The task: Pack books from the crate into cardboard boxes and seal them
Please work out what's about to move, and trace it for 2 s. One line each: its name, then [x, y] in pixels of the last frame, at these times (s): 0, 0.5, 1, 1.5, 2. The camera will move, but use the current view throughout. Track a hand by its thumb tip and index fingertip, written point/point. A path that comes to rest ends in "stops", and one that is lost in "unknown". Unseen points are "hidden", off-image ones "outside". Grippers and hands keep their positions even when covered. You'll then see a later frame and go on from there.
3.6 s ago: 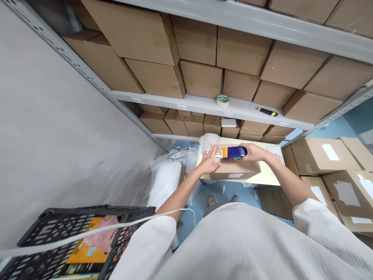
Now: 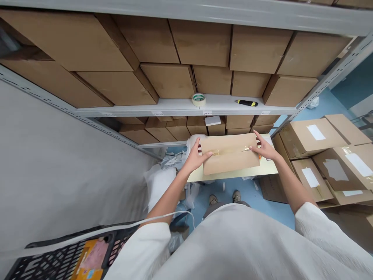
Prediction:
brown cardboard box with white label: [230, 154] [228, 151] [228, 151] [228, 144] [229, 144]
left hand: [210, 153]/[199, 137] [211, 159]/[208, 158] [210, 140]/[207, 139] [204, 143]/[206, 146] [218, 143]/[221, 139]
right hand: [250, 147]/[253, 131] [247, 157]/[250, 157] [246, 142]/[247, 139] [254, 142]/[247, 144] [237, 138]/[233, 135]

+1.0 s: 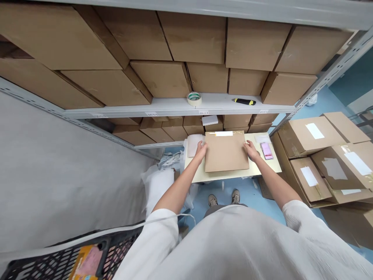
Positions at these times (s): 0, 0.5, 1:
left hand: [207, 141]/[204, 139] [201, 144]/[204, 147] [215, 144]/[218, 139]
right hand: [244, 142]/[245, 139] [253, 142]/[245, 144] [235, 139]/[231, 135]

